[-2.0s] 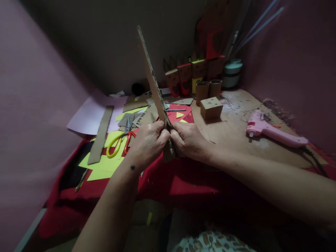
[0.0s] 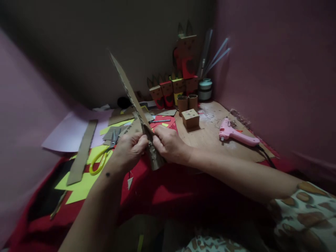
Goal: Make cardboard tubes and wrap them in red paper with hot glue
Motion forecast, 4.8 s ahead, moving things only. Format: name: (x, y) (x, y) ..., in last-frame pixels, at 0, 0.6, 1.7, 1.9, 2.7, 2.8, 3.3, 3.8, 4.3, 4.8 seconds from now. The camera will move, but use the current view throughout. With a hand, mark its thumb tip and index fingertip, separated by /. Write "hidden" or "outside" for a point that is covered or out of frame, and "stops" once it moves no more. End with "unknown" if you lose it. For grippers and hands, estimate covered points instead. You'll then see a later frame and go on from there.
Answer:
long corrugated cardboard strip with split end: (139, 110) (125, 105) (138, 106) (142, 110) (156, 100) (158, 98) (157, 99) (150, 97) (153, 99) (158, 98)
right hand: (153, 136)/(154, 141) (154, 138)/(156, 141) (158, 142)/(157, 144) (156, 141)/(154, 143) (156, 143)/(153, 146) (156, 143)/(153, 145) (157, 143)/(155, 146) (157, 137)/(157, 140) (152, 139)/(152, 143) (152, 137)/(151, 140)

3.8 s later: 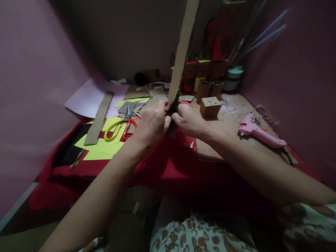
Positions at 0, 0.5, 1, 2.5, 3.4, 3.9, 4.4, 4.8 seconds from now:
long corrugated cardboard strip with split end: (178, 71) (181, 73) (186, 74) (174, 74) (174, 84) (175, 82) (169, 88) (161, 86)
left hand: (166, 117)/(169, 110) (164, 115)/(164, 117) (166, 118)/(166, 116) (164, 122)/(163, 114) (162, 115)/(166, 119) (166, 109)/(165, 109) (163, 106)/(162, 110) (160, 103)/(160, 110)
right hand: (175, 117)/(175, 118) (170, 117)/(170, 121) (170, 115)/(169, 118) (171, 119)/(167, 119) (172, 115)/(172, 119) (172, 115)/(169, 117) (168, 114)/(166, 118) (166, 105)/(162, 108)

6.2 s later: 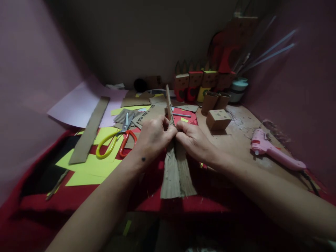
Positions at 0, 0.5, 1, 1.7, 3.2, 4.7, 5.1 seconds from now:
long corrugated cardboard strip with split end: (172, 125) (174, 127) (173, 131) (173, 129) (172, 130) (170, 133) (164, 137)
left hand: (171, 128)/(169, 131) (171, 127)/(169, 135) (173, 140)/(172, 146) (174, 134)/(172, 136) (169, 130)/(170, 132) (168, 139)/(161, 147) (161, 144)/(158, 154)
right hand: (178, 134)/(181, 136) (178, 134)/(180, 137) (178, 136)/(180, 137) (178, 134)/(179, 137) (176, 135)/(176, 129) (172, 144)/(174, 149) (166, 151)/(167, 157)

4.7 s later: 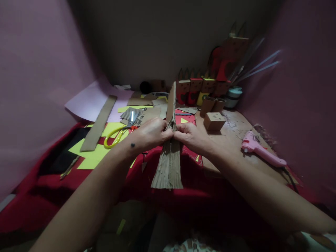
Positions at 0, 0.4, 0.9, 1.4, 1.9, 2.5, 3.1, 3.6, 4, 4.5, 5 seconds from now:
long corrugated cardboard strip with split end: (172, 127) (167, 128) (172, 123) (171, 118) (170, 117) (169, 111) (168, 108) (167, 108) (167, 113) (174, 115) (175, 110)
left hand: (169, 133)/(163, 138) (163, 135)/(162, 141) (168, 144)/(171, 147) (164, 137)/(166, 136) (159, 137)/(162, 136) (163, 135)/(162, 135) (161, 134)/(161, 134) (161, 135)/(160, 134) (160, 136)/(161, 135) (165, 136)/(165, 138) (167, 136)/(166, 138)
right hand: (173, 137)/(174, 141) (168, 139)/(168, 144) (174, 134)/(172, 140) (166, 135)/(166, 135) (169, 138)/(166, 135) (170, 137)/(170, 140) (171, 140)/(169, 141) (170, 138)/(168, 139) (170, 140)/(167, 139) (175, 141)/(172, 141) (176, 141)/(172, 138)

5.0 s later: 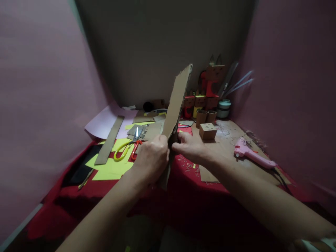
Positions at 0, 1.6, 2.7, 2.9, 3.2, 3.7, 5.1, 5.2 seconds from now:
long corrugated cardboard strip with split end: (170, 126) (157, 117) (170, 130) (170, 132) (170, 132) (170, 132) (173, 134) (173, 134)
left hand: (165, 146)/(165, 148) (180, 133)/(180, 139) (180, 141)/(182, 147) (182, 142)/(180, 142) (182, 146)/(182, 143) (179, 148)/(180, 142) (181, 150)/(178, 141) (182, 150)/(179, 141)

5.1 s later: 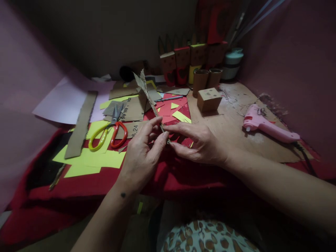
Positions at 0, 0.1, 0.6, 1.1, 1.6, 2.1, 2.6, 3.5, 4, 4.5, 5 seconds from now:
long corrugated cardboard strip with split end: (154, 109) (154, 109) (156, 108) (157, 109) (155, 109) (156, 109) (154, 109) (163, 107) (163, 109) stops
left hand: (169, 133)/(165, 118) (170, 132)/(166, 118) (170, 133)/(166, 117) (172, 137)/(165, 116) (169, 141)/(163, 117) (170, 139)/(165, 116) (170, 143)/(164, 116) (169, 145)/(169, 119) (173, 145)/(167, 129) (169, 142)/(171, 151) (169, 143)/(174, 149)
right hand: (173, 143)/(163, 135) (173, 142)/(169, 139) (175, 141)/(177, 146) (175, 139)/(180, 148) (174, 142)/(176, 144) (176, 137)/(177, 143) (176, 145)/(175, 143) (172, 143)/(169, 131) (174, 142)/(173, 136) (175, 139)/(178, 143) (178, 137)/(177, 139)

